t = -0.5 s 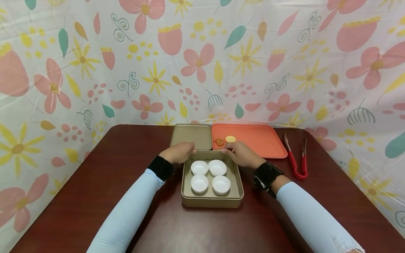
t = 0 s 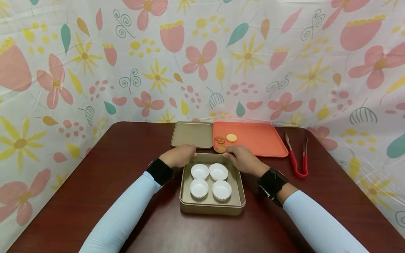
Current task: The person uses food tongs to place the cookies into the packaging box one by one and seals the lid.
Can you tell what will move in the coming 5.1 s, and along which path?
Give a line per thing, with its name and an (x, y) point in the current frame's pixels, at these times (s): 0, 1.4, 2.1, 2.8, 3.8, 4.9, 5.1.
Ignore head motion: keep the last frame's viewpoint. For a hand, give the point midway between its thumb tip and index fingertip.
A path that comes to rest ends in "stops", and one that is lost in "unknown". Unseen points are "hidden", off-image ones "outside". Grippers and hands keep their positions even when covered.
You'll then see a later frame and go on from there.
red-handled metal tongs: (297, 155) (297, 155) (297, 155) (297, 148) hidden (279, 130) (261, 132)
right hand: (232, 158) (252, 143) (287, 142) (299, 147) unknown

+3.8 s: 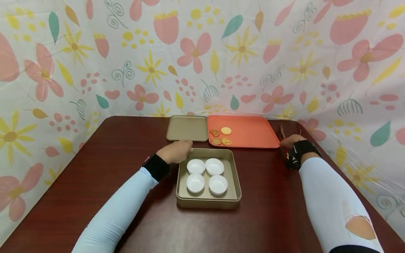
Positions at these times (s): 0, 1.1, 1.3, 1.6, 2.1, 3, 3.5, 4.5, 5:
red-handled metal tongs: hidden (274, 123) (258, 124) (245, 127) (240, 133) (241, 137) stops

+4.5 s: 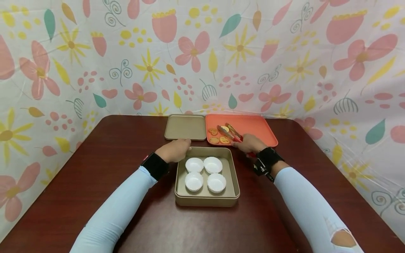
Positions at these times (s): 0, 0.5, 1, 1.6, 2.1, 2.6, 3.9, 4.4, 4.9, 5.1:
red-handled metal tongs: (238, 137) (238, 137) (239, 131) (235, 128) (227, 136) (222, 146) (217, 163) (216, 162) (217, 161) (220, 156)
round pale yellow cookie: (225, 129) (224, 129) (224, 120) (216, 116) (206, 126) (201, 140) (195, 161) (194, 160) (196, 166) (196, 166)
right hand: (243, 144) (243, 144) (244, 138) (244, 138) (241, 148) (240, 159) (230, 171) (229, 172) (229, 168) (234, 165)

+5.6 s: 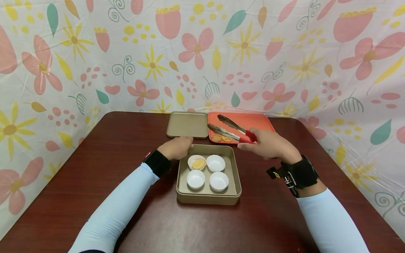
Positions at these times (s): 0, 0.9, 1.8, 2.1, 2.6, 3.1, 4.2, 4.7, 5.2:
red-handled metal tongs: (238, 133) (245, 138) (243, 140) (243, 140) (242, 141) (243, 141) (244, 138) (246, 134) (244, 137)
golden cookie with dark specks: (227, 138) (227, 138) (227, 138) (229, 136) (229, 136) (230, 136) (232, 131) (231, 126) (225, 128)

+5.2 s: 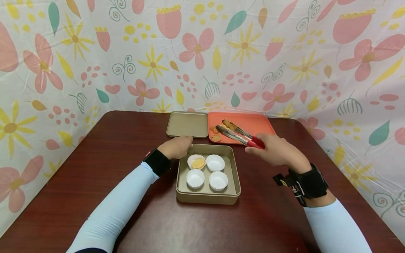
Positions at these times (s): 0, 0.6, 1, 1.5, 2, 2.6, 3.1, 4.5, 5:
red-handled metal tongs: (244, 137) (242, 150) (239, 157) (237, 160) (236, 160) (234, 155) (232, 139) (229, 133) (228, 133)
golden cookie with dark specks: (225, 128) (220, 142) (218, 151) (216, 157) (215, 164) stops
right hand: (258, 149) (258, 163) (255, 168) (250, 169) (249, 170) (249, 167) (247, 152) (238, 141) (237, 142)

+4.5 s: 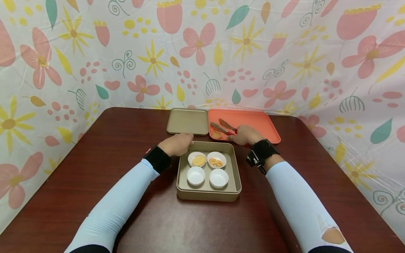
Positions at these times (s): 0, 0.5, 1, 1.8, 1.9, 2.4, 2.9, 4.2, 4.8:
red-handled metal tongs: (230, 131) (229, 131) (229, 130) (232, 130) (233, 128) (236, 124) (241, 123) (247, 143) (249, 158)
brown pretzel-shaped cookie: (216, 126) (216, 126) (218, 125) (220, 122) (221, 121) (223, 116) (226, 113) (223, 134) (222, 150)
right hand: (239, 139) (238, 139) (239, 139) (240, 138) (240, 137) (244, 135) (252, 135) (263, 159) (264, 170)

